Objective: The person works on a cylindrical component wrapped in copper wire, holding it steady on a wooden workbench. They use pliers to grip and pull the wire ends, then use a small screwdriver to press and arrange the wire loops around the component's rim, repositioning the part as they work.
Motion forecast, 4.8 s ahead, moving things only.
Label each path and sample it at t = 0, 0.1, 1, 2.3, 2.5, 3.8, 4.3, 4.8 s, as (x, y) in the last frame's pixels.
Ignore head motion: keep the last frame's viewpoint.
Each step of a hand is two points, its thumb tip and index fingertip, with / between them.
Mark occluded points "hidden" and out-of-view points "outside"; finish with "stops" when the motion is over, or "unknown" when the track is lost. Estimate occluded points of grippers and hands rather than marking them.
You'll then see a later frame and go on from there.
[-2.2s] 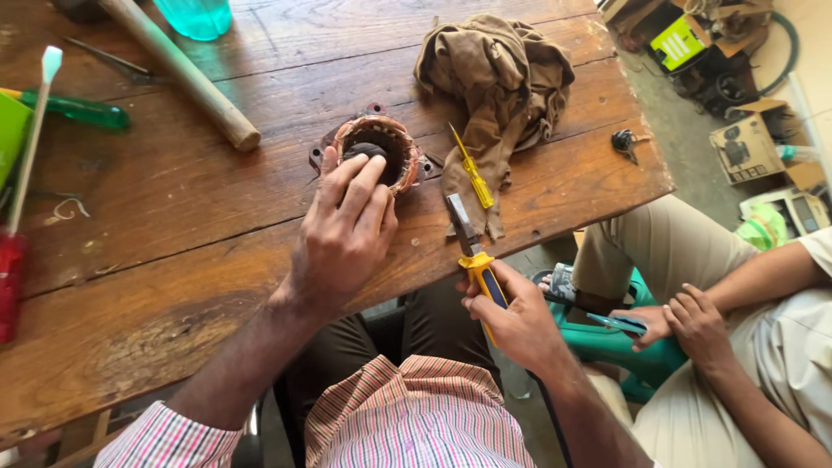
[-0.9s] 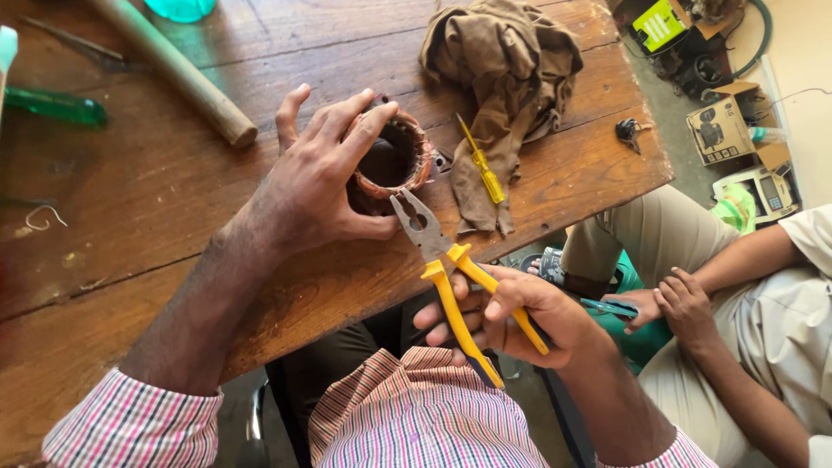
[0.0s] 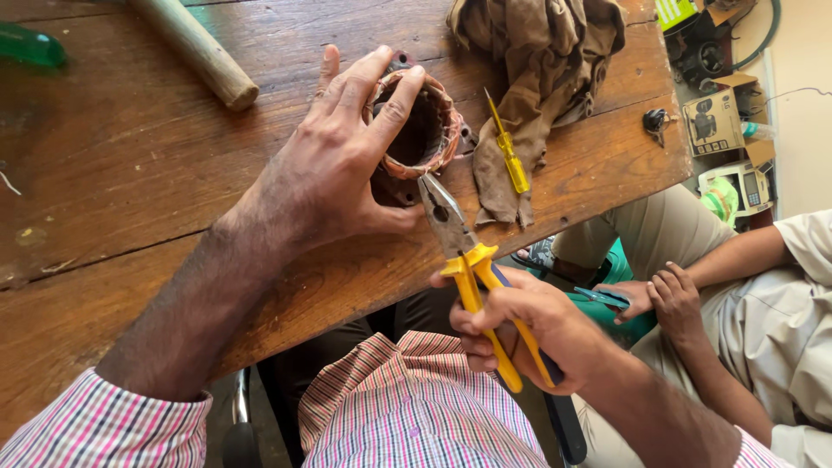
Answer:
yellow-handled pliers: (469, 261) (467, 264) (489, 265) (510, 217) (504, 232) (489, 256) (494, 245) (486, 225)
left hand: (418, 212)/(416, 66) (420, 217)/(412, 65) (420, 216)/(407, 63) (423, 218)/(408, 67) (419, 219)/(402, 65) (428, 191)/(423, 154) (419, 188)/(423, 134) (419, 190)/(430, 137)
right hand: (481, 319)/(447, 284) (472, 320)/(438, 285) (514, 315)/(480, 277) (525, 259)/(523, 250) (513, 276)/(532, 269) (483, 299)/(477, 271) (484, 284)/(506, 257) (515, 242)/(483, 251)

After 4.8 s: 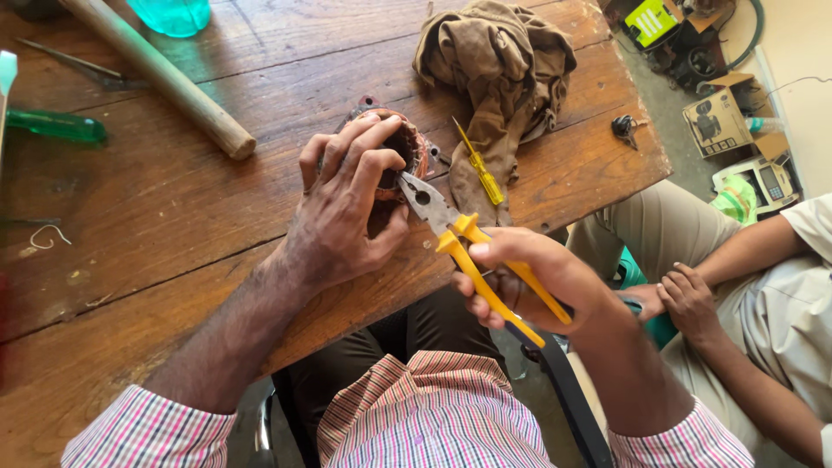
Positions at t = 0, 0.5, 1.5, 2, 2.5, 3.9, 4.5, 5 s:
yellow-handled pliers: (456, 234) (490, 255) (450, 263) (450, 271) (448, 275) (442, 260) (451, 251) (450, 249)
left hand: (397, 210)/(397, 164) (403, 205)/(395, 180) (386, 176)/(378, 164) (389, 170)/(373, 170) (388, 166)/(372, 168) (393, 157)/(365, 168) (389, 147)/(369, 167) (387, 147)/(363, 168)
right hand: (481, 245)/(457, 257) (500, 305)/(468, 268) (471, 298)/(435, 278) (455, 311)/(461, 283) (450, 315)/(453, 279) (455, 286)/(434, 278) (448, 283)/(459, 265) (439, 278)/(453, 253)

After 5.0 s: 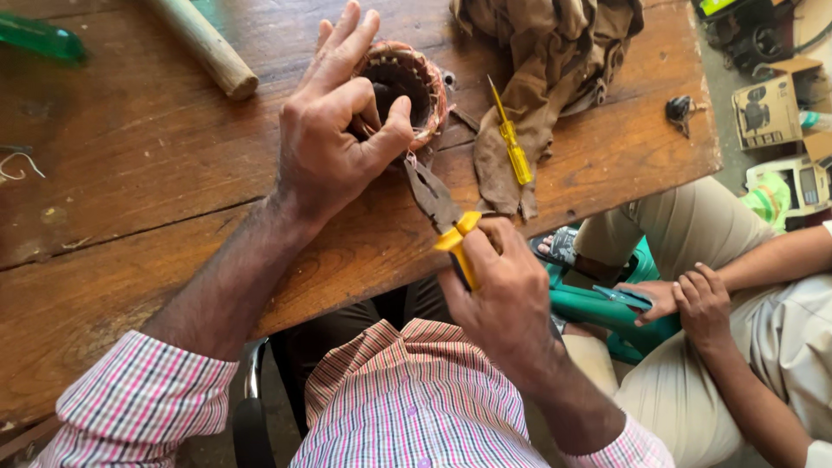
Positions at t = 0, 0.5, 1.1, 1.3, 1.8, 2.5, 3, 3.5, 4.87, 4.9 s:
yellow-handled pliers: (456, 231) (454, 256) (447, 240) (450, 238) (445, 238) (444, 235) (444, 242) (452, 246) (485, 249) (489, 243)
left hand: (399, 105)/(369, 127) (392, 100)/(365, 120) (398, 108)/(367, 120) (399, 107)/(372, 120) (397, 106)/(368, 121) (397, 105)/(368, 123) (402, 114)/(371, 118) (401, 109)/(368, 127) (395, 162)/(404, 139) (396, 169)/(407, 148)
right hand: (440, 261)/(459, 236) (456, 298)/(432, 264) (476, 269)/(429, 255) (471, 256)/(436, 258) (465, 266)/(422, 253) (469, 256)/(417, 252) (442, 260)/(435, 271) (449, 275)/(442, 271) (474, 306)/(465, 260) (478, 302)/(471, 257)

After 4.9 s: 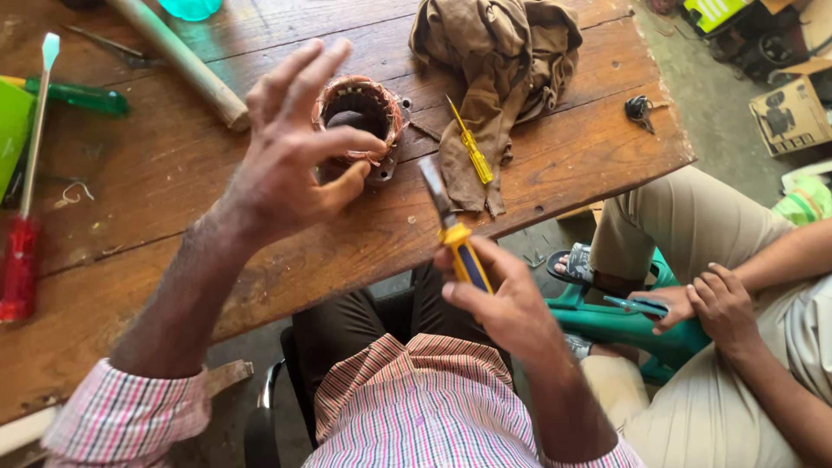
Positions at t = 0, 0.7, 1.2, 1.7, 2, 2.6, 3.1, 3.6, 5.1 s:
yellow-handled pliers: (455, 235) (459, 139) (465, 142) (460, 146) (463, 146) (464, 147) (465, 148) (461, 150) (456, 151)
left hand: (365, 175)/(371, 155) (386, 154)/(380, 130) (377, 153)/(362, 146) (363, 161)/(349, 157) (385, 174)/(379, 155) (388, 172)/(374, 166) (386, 189)/(367, 187) (373, 169)/(360, 160) (388, 203)/(371, 205)
right hand: (448, 290)/(441, 250) (450, 179)/(457, 148) (451, 179)/(458, 148) (447, 181)/(452, 150) (449, 182)/(456, 152) (449, 183)/(455, 152) (448, 183)/(454, 151) (446, 185)/(454, 156) (446, 185)/(452, 157)

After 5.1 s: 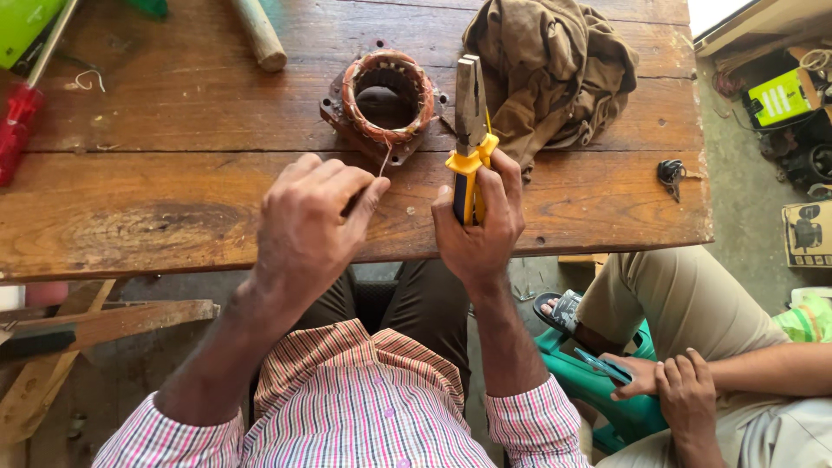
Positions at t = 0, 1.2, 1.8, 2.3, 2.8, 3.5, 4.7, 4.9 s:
copper-wound motor stator: (386, 100) (387, 102) (387, 103) (383, 93) (389, 141) (372, 88) (368, 109) (363, 111)
yellow-handled pliers: (471, 156) (469, 159) (471, 171) (557, 170) (622, 243) (546, 192) (564, 178) (554, 157)
small yellow screwdriver: (489, 124) (489, 124) (489, 124) (489, 124) (489, 124) (489, 124) (489, 124) (481, 154)
left hand: (385, 186)/(368, 184) (390, 150)/(380, 137) (378, 148)/(371, 141) (374, 169)/(367, 149) (375, 193)/(377, 180) (360, 153)/(354, 130) (353, 191)/(336, 162) (336, 197)/(336, 173)
right hand: (450, 188)/(464, 161) (448, 190)/(461, 163) (454, 191)/(465, 173) (500, 166)/(536, 147) (525, 240)/(561, 213) (498, 190)/(510, 180) (493, 172)/(511, 152) (468, 169)/(489, 144)

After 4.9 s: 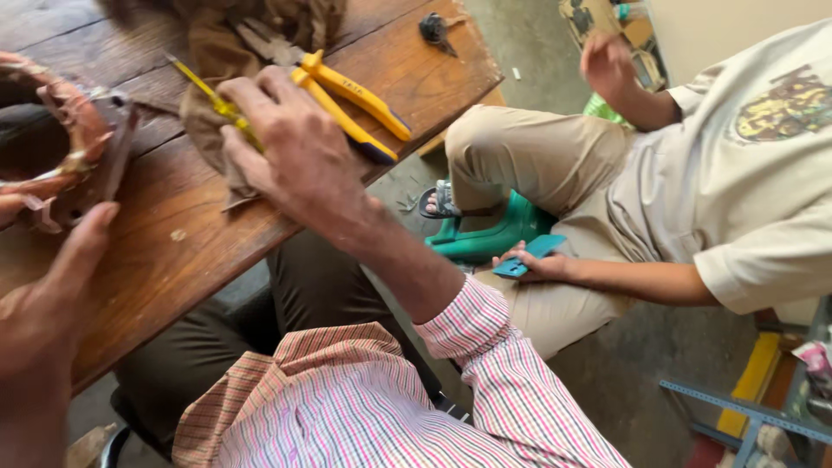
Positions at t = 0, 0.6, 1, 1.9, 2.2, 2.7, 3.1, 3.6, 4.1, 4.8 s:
copper-wound motor stator: (36, 130) outside (5, 115) outside (32, 120) (48, 131) (48, 131) (4, 115) (1, 116) (9, 123)
small yellow screwdriver: (224, 107) (229, 96) (149, 156) (36, 54) (106, 100) (112, 122) (74, 105) (122, 174) (114, 183) (62, 111)
left hand: (101, 250)/(75, 224) (97, 205)/outside (103, 192)/outside (59, 198)/(21, 182) (74, 208)/(50, 188) (82, 220)/(68, 200) (81, 226)/(66, 201) (76, 210)/(4, 176) (85, 205)/outside (105, 195)/(38, 150)
right hand: (224, 131)/(225, 90) (242, 114)/(226, 81) (159, 158)/(138, 121) (48, 49)/outside (131, 95)/(101, 60) (151, 129)/(131, 92) (113, 105)/(92, 82) (159, 181)/(169, 168) (135, 179)/(122, 163) (98, 133)/(67, 98)

